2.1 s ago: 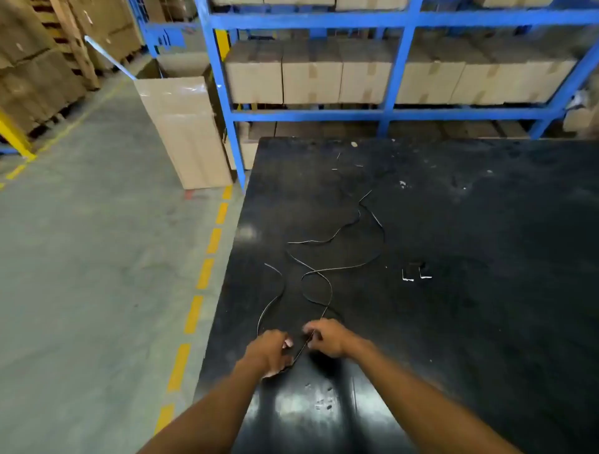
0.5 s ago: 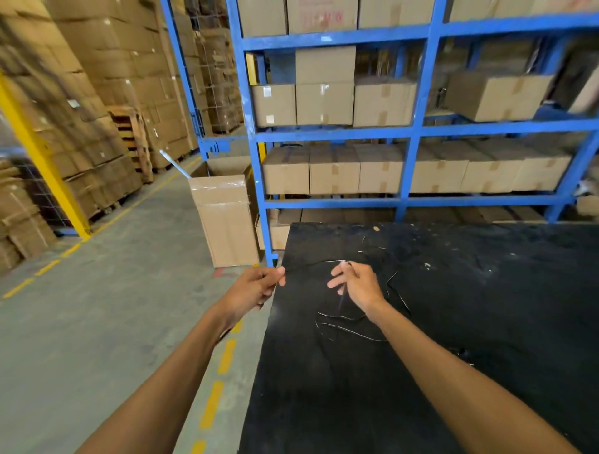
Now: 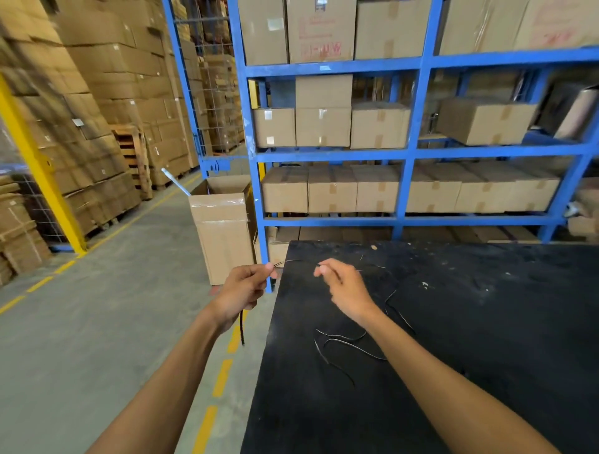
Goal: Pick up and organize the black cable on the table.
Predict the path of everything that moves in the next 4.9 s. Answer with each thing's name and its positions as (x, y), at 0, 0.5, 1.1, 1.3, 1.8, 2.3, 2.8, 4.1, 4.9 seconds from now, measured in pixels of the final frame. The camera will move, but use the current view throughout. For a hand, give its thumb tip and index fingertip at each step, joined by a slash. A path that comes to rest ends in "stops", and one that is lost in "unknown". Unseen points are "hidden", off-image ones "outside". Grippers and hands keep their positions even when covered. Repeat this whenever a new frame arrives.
black cable: (339, 335) (321, 332) (385, 341) (384, 333) (286, 267) (294, 238) (271, 250) (248, 215) (258, 209)
left hand: (271, 261)/(278, 278) (262, 224)/(274, 224) (289, 253)/(304, 267) (294, 243)/(309, 255) (277, 225)/(289, 236) (283, 218)/(308, 218) (260, 245)/(276, 258) (247, 182)/(262, 180) (246, 193)/(258, 197)
right hand: (325, 267)/(317, 275) (304, 300)/(300, 311) (314, 232)/(310, 239) (311, 230)/(309, 244) (304, 281)/(301, 299) (311, 255)/(303, 267) (315, 219)/(311, 235) (257, 268)/(252, 287) (276, 202)/(275, 217)

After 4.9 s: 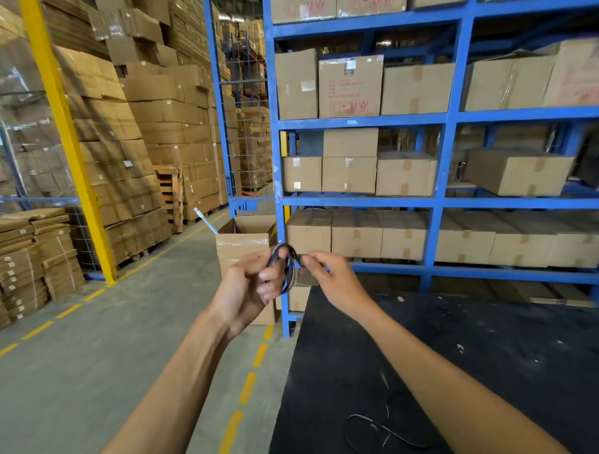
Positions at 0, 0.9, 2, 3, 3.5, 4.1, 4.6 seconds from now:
black cable: (284, 267) (278, 277) (271, 260) (285, 290) (283, 264) (278, 231) (298, 281)
left hand: (274, 252)/(285, 258) (269, 259)/(280, 274) (266, 230)/(283, 225) (284, 267)/(280, 285) (286, 260)/(293, 268) (263, 217)/(283, 213) (295, 261)/(307, 284)
right hand: (302, 259)/(300, 274) (309, 266)/(304, 279) (281, 316)/(263, 330) (332, 271)/(324, 286) (289, 303)/(291, 323) (290, 311)/(283, 335) (337, 243)/(329, 255)

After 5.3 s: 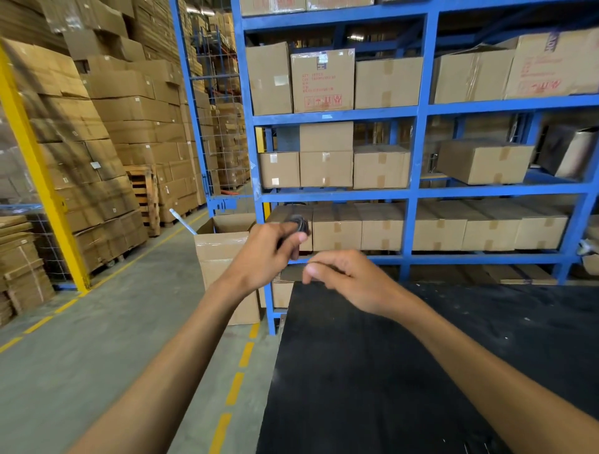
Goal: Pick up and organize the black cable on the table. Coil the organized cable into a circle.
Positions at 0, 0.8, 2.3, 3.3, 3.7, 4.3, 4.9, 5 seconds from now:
black cable: (297, 229) (302, 233) (296, 240) (324, 288) (327, 270) (306, 238) (325, 260) (327, 268)
left hand: (303, 232)/(299, 250) (305, 217)/(321, 222) (286, 213)/(301, 232) (324, 259)/(341, 282) (317, 247)/(333, 267) (291, 214)/(313, 222) (329, 244)/(335, 275) (332, 250)/(343, 275)
right hand: (308, 265)/(305, 284) (301, 301)/(297, 320) (298, 271)/(313, 275) (327, 260)/(328, 255) (342, 240)/(343, 232) (315, 296)/(305, 276) (324, 267)/(321, 262) (332, 262)/(324, 254)

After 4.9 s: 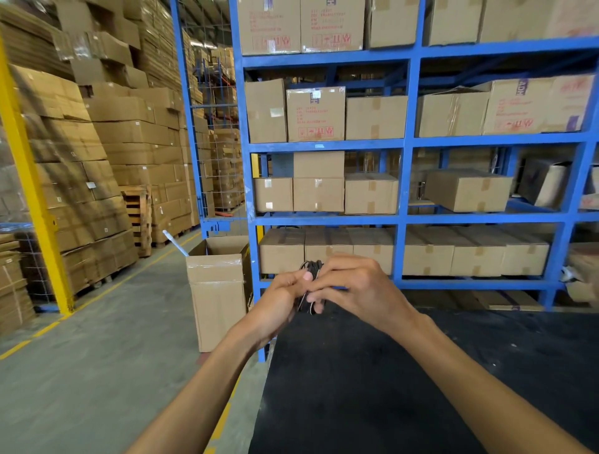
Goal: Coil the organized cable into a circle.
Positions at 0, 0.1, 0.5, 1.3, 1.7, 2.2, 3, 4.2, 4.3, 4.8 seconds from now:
black cable: (311, 286) (312, 293) (322, 299) (322, 279) (328, 282) (363, 293) (444, 314) (446, 330) (447, 333) (449, 370)
left hand: (314, 270)/(320, 300) (317, 275)/(327, 300) (329, 277)/(330, 306) (311, 242)/(312, 257) (315, 245)/(322, 256) (360, 274)/(365, 268) (437, 288)/(441, 287) (431, 306)/(442, 309) (436, 310)/(444, 310) (437, 347)/(444, 349)
right hand: (309, 292)/(306, 287) (317, 288)/(310, 280) (327, 290)/(338, 288) (317, 262)/(325, 261) (326, 263)/(334, 265) (371, 271)/(376, 277) (457, 302)/(460, 293) (453, 321)/(455, 312) (452, 324)/(454, 315) (460, 363)/(458, 355)

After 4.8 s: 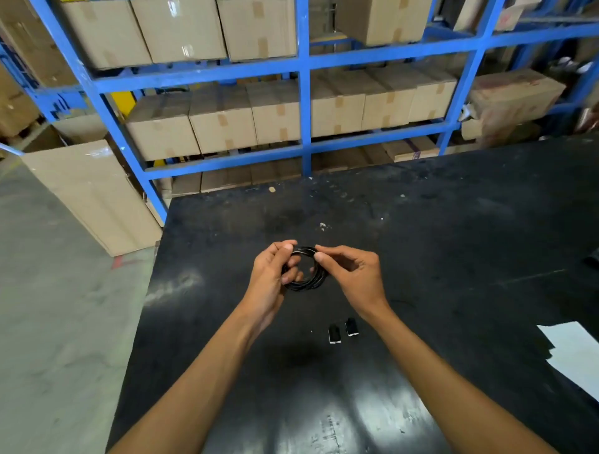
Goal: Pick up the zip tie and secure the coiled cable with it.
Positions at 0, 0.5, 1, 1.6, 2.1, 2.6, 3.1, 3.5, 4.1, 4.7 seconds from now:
black cable: (303, 268) (302, 294) (294, 301) (289, 309) (283, 313) (285, 315) (277, 316) (280, 325) (275, 333) (277, 331)
black tie strap with white end: (334, 334) (334, 334) (325, 342) (308, 350) (307, 348) (306, 350) (307, 348) (308, 347) (309, 347) (308, 337)
left hand: (291, 244)/(298, 245) (291, 273)/(297, 273) (285, 279)/(289, 280) (280, 288)/(286, 288) (274, 291)/(279, 292) (276, 293)/(281, 294) (268, 295)/(272, 296) (270, 303)/(276, 303) (266, 309)/(272, 310) (266, 307)/(271, 309)
right hand: (318, 256)/(317, 247) (346, 332)/(326, 324) (330, 332)/(326, 334) (313, 342)/(309, 340) (318, 343)/(309, 338) (319, 348)/(308, 341) (320, 355)/(311, 351) (319, 344)/(312, 341) (313, 345)/(316, 346) (306, 331)/(311, 318)

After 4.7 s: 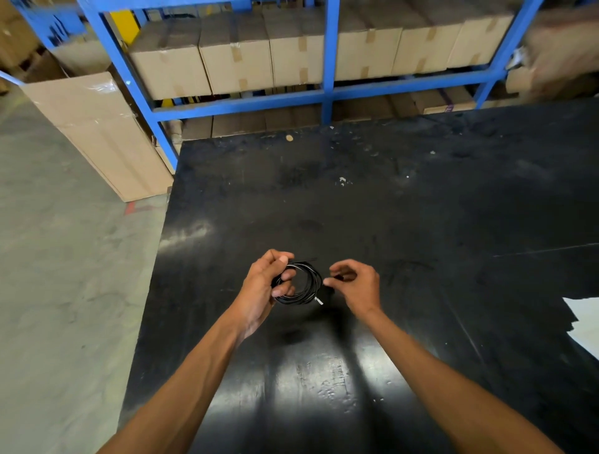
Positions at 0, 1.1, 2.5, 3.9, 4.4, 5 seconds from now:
black cable: (298, 283) (294, 266) (288, 236) (287, 224) (287, 227) (299, 244)
black tie strap with white end: (326, 291) (309, 241) (299, 212) (298, 215) (294, 207) (306, 218)
left hand: (286, 258)/(292, 260) (274, 222)/(288, 228) (265, 191)/(278, 200) (269, 173)/(281, 183) (272, 179)/(280, 191) (281, 201)/(289, 211)
right hand: (323, 285)/(330, 273) (307, 216)/(316, 190) (285, 184)/(298, 156) (289, 237)/(306, 212) (295, 204)/(300, 203) (320, 202)/(316, 204)

